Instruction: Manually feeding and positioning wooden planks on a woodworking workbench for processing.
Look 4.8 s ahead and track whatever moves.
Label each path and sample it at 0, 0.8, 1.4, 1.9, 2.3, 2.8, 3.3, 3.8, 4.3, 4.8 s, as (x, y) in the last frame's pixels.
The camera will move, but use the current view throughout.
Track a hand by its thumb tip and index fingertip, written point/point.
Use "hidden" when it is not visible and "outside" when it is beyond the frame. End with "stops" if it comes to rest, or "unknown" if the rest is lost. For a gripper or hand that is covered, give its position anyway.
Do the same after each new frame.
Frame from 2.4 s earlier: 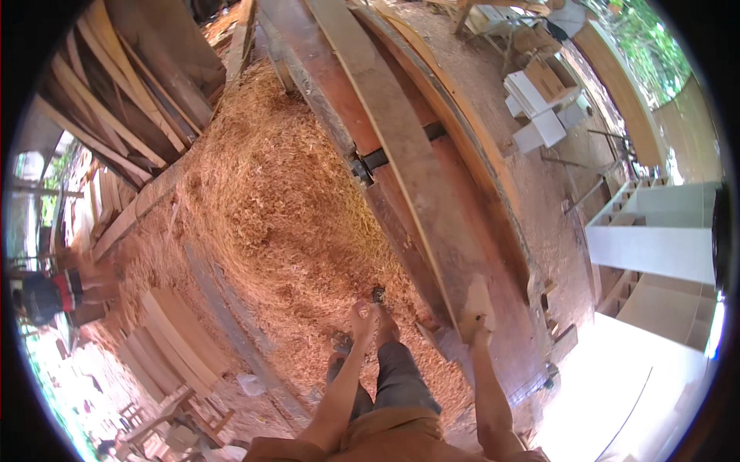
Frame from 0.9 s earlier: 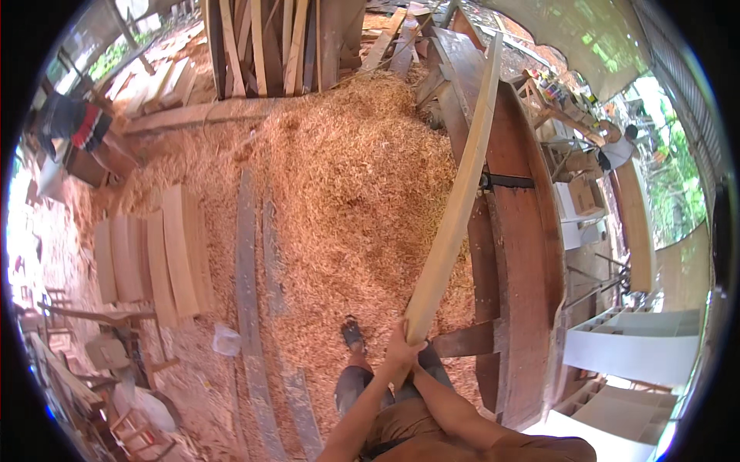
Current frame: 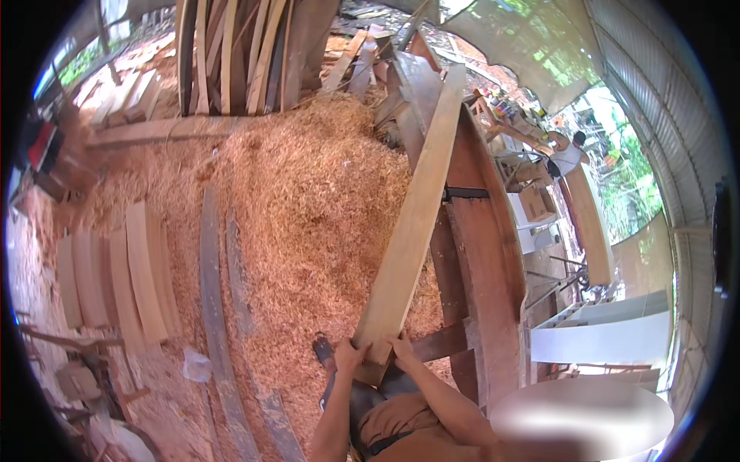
long wooden plank: (424, 196) (416, 197) (413, 195) (412, 199) (411, 198) (422, 206) (432, 217) (419, 200) (426, 198) (426, 202)
left hand: (371, 343)/(352, 343) (355, 338)/(348, 343) (354, 334)/(358, 341) (351, 335)/(354, 342) (350, 334)/(354, 341) (368, 340)/(367, 349) (375, 347)/(367, 346) (363, 352)/(350, 348) (371, 350)/(359, 346) (359, 336)/(351, 341)
right hand: (383, 336)/(390, 328) (373, 334)/(387, 331) (370, 330)/(391, 327) (363, 331)/(385, 326) (362, 329)/(387, 320) (386, 338)/(405, 326) (390, 337)/(393, 330) (379, 336)/(386, 331) (379, 332)/(386, 330) (380, 336)/(397, 335)

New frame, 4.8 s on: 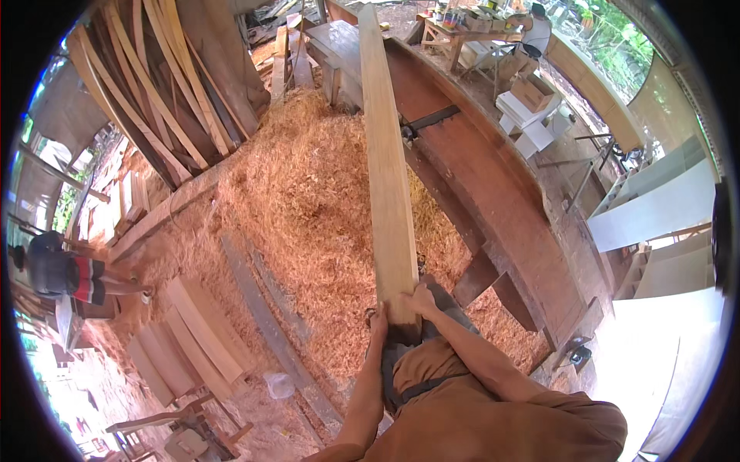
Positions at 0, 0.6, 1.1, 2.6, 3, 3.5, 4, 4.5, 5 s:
long wooden plank: (386, 150) (383, 155) (372, 157) (368, 157) (363, 158) (362, 171) (368, 171) (389, 160) (369, 180)
left hand: (383, 302)/(384, 309) (375, 300)/(384, 309) (378, 303)/(388, 308) (368, 299)/(379, 302) (366, 303)/(376, 304) (369, 303)/(379, 303) (372, 295)/(380, 298) (378, 293)/(386, 295) (365, 311)/(369, 306)
right hand: (398, 296)/(418, 288) (397, 300)/(415, 288) (376, 302)/(394, 294) (372, 292)/(385, 290) (373, 289)/(383, 292) (378, 287)/(382, 286) (390, 274)/(386, 289) (392, 275)/(386, 286) (379, 289)/(373, 305)

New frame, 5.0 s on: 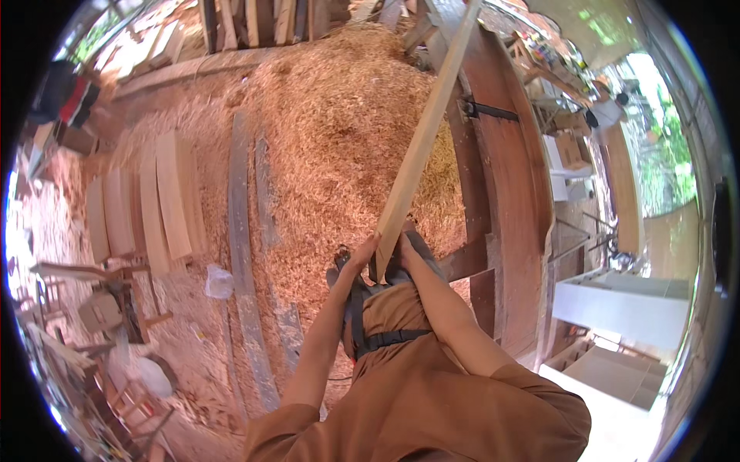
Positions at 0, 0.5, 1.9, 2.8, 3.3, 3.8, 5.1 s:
long wooden plank: (430, 121) (454, 105) (456, 117) (472, 177) (493, 248) (514, 297) (526, 320)
left hand: (364, 234)/(365, 233) (419, 245)/(398, 216) (418, 239)/(407, 243) (416, 311)/(405, 309) (426, 348)/(416, 346) (470, 382)/(455, 377) (496, 420)/(486, 418)
right hand: (382, 222)/(367, 235) (407, 227)/(398, 235) (428, 251)/(423, 256) (432, 319)/(425, 318) (446, 363)/(437, 358) (478, 390)/(470, 384) (495, 415)/(493, 409)

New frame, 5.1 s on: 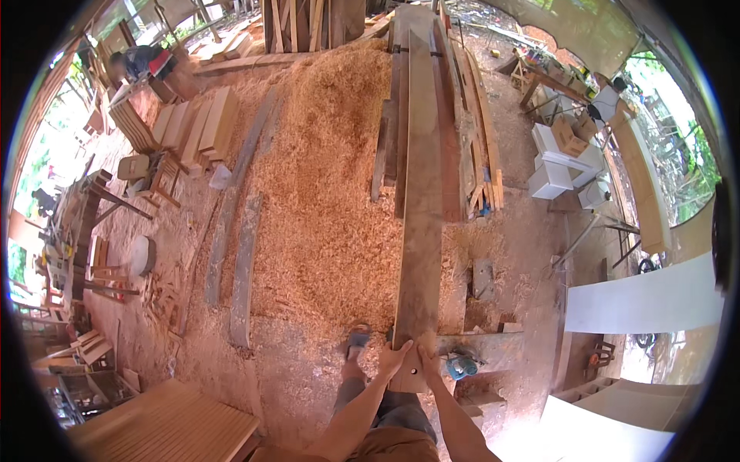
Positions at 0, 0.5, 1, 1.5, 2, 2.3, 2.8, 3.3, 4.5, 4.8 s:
long wooden plank: (423, 156) (426, 168) (422, 178) (412, 210) (409, 234) (404, 241) (399, 267) (420, 273) (429, 290) (440, 298)
left hand: (412, 342)/(402, 343) (405, 348)/(397, 347) (401, 349)/(393, 347) (392, 339)/(385, 335) (389, 359)/(382, 351) (380, 379)/(373, 370) (372, 427)/(366, 420) (389, 436)/(381, 429) (398, 436)/(390, 427) (419, 362)/(410, 340)
right hand: (419, 347)/(425, 350) (413, 353)/(419, 356) (410, 354)/(417, 356) (402, 344)/(408, 347) (398, 364)/(403, 364) (392, 385)/(397, 386) (380, 432)/(393, 424) (398, 439)/(405, 437) (409, 460)/(400, 451) (414, 461)/(403, 452)

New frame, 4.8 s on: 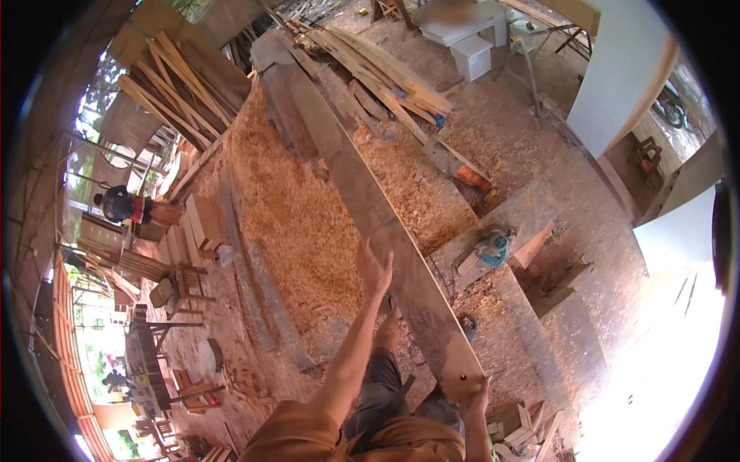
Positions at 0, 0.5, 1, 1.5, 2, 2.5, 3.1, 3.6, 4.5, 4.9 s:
long wooden plank: (356, 185) (357, 183) (342, 158) (345, 145) (327, 128) (316, 114) (307, 90) (304, 83) (296, 70) (292, 66)
right hand: (489, 377)/(475, 372) (495, 379)/(481, 375) (490, 350)/(474, 348) (480, 320)/(465, 322) (469, 285)/(452, 289) (447, 246)/(434, 252) (410, 188)/(403, 200) (405, 170)/(399, 179) (373, 127)/(369, 144) (353, 108)/(351, 125)

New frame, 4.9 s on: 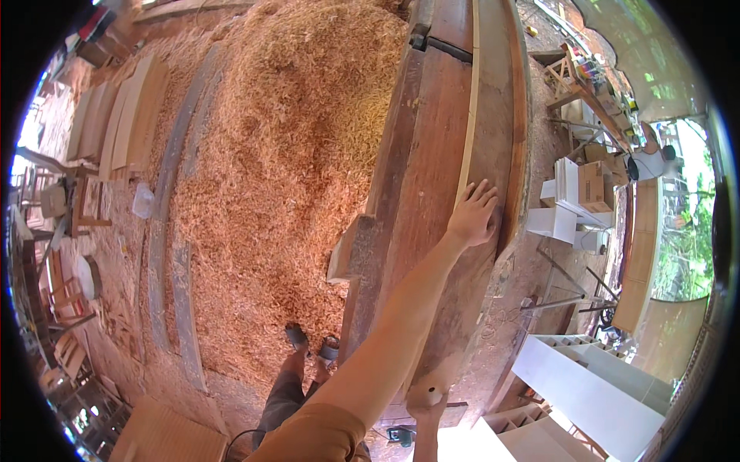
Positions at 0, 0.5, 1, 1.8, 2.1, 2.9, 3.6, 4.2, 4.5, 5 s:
long wooden plank: (490, 150) (493, 132) (491, 102) (407, 52) (373, 39) (336, 23) (347, 16) (381, 47) (374, 45) (363, 52)
left hand: (492, 227)/(496, 198) (502, 180)/(504, 154) (500, 141)/(501, 118) (303, 209)/(306, 204) (260, 187)/(257, 176) (250, 163)/(257, 164) (234, 178)/(228, 171) (240, 172)/(243, 180) (245, 182)/(246, 174) (351, 87)/(357, 65)
right hand: (448, 389)/(426, 381) (457, 356)/(441, 351) (462, 324)/(449, 319) (313, 277)/(305, 268) (264, 239)/(259, 233) (237, 204)/(241, 212) (219, 201)/(247, 199) (251, 218)/(266, 225) (248, 208)/(266, 220) (235, 218)/(252, 235)

